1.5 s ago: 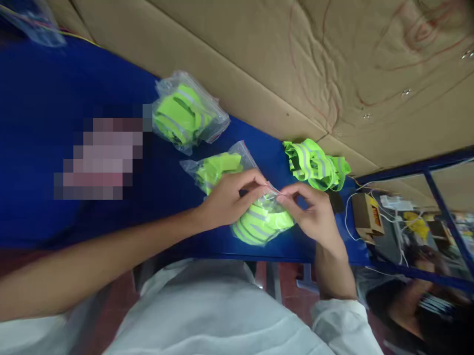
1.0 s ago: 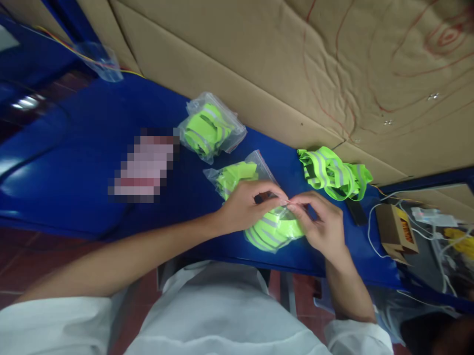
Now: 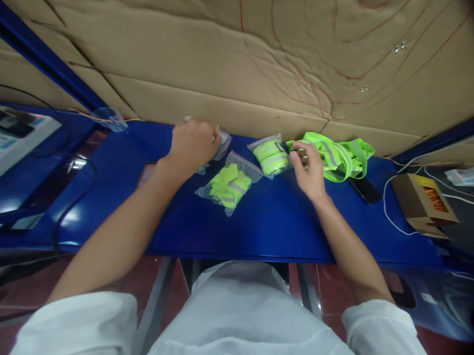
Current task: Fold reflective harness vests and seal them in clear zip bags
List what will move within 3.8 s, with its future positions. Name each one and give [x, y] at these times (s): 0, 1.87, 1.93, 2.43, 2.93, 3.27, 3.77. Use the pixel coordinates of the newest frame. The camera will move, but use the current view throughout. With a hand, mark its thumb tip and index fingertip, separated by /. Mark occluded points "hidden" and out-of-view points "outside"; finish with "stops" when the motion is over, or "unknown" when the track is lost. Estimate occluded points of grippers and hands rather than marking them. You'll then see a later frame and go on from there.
neon reflective harness vest: [326, 156] [338, 142] [346, 134] [318, 162] [307, 165] [302, 162] [300, 176]
right hand: [292, 152]/[291, 145] [378, 95]/[375, 78] [422, 74]/[406, 51] [393, 71]/[374, 69] [344, 125]/[316, 114] [326, 156]/[326, 129] [314, 159]/[315, 122]

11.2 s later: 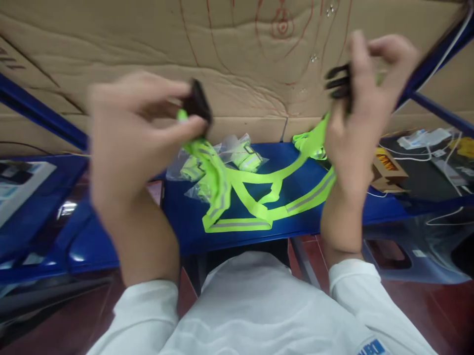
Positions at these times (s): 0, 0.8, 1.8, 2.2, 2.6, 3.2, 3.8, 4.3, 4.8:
neon reflective harness vest: [248, 192] [235, 181] [233, 181] [233, 173] [228, 171] [227, 166] [258, 147] [248, 162] [246, 162]
left hand: [214, 127]/[212, 99] [233, 132]/[226, 128] [228, 131]/[229, 114] [232, 135]/[245, 98] [224, 136]/[228, 93] [217, 132]/[221, 89] [271, 135]/[262, 100] [252, 122]/[244, 122] [250, 122]/[256, 110]
right hand: [344, 100]/[355, 30] [242, 118]/[226, 80] [246, 143]/[210, 98] [238, 155]/[223, 88] [229, 144]/[223, 126] [230, 146]/[234, 151] [281, 70]/[256, 95] [247, 132]/[247, 119] [248, 101]/[234, 106]

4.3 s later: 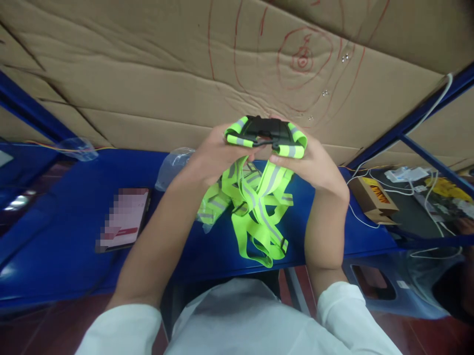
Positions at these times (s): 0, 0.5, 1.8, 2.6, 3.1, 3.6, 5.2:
neon reflective harness vest: [261, 187] [258, 187] [265, 192] [260, 199] [267, 184] [251, 185] [258, 183]
left hand: [272, 147]/[262, 146] [271, 148]/[274, 134] [288, 184]/[288, 171] [280, 185]/[279, 180] [290, 187]/[288, 180] [289, 177]/[279, 179] [272, 181]/[284, 176]
right hand: [267, 158]/[264, 142] [272, 126]/[252, 126] [286, 132]/[277, 147] [258, 163]/[252, 142] [286, 134]/[283, 147] unknown

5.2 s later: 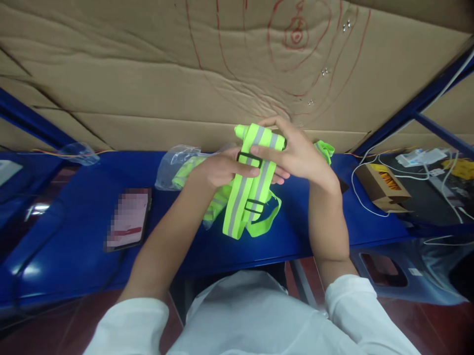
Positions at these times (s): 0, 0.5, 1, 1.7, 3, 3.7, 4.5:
neon reflective harness vest: [252, 177] [268, 155] [282, 135] [271, 141] [271, 145] [249, 166] [271, 161]
left hand: [265, 175]/[280, 168] [279, 183]/[284, 174] [272, 162]/[271, 149] [264, 147]/[257, 133] [280, 179]/[281, 172] [264, 191]/[271, 176] [270, 199]/[281, 189]
right hand: [249, 149]/[256, 132] [280, 105]/[277, 126] [290, 101]/[294, 100] [278, 112]/[281, 99] [274, 111]/[277, 115] [244, 169]/[241, 129] [273, 136]/[268, 147]

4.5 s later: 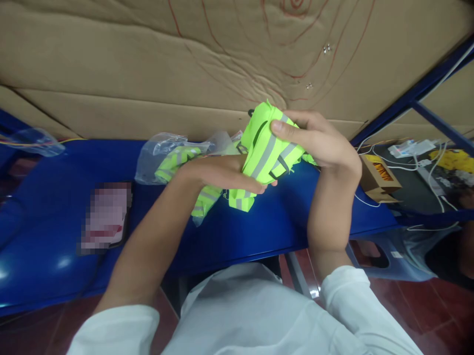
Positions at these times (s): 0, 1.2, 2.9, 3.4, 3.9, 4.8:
neon reflective harness vest: [267, 151] [260, 129] [264, 134] [268, 136] [251, 151] [262, 93]
left hand: [265, 194]/[277, 182] [240, 117]/[234, 112] [283, 170]/[281, 152] [286, 175]/[281, 173] [271, 172]/[265, 178] [264, 124]/[250, 90]
right hand: [269, 120]/[263, 135] [272, 104]/[271, 105] [263, 95]/[258, 103] [275, 96]/[269, 103] [259, 114]/[246, 119] [265, 77]/[261, 81]

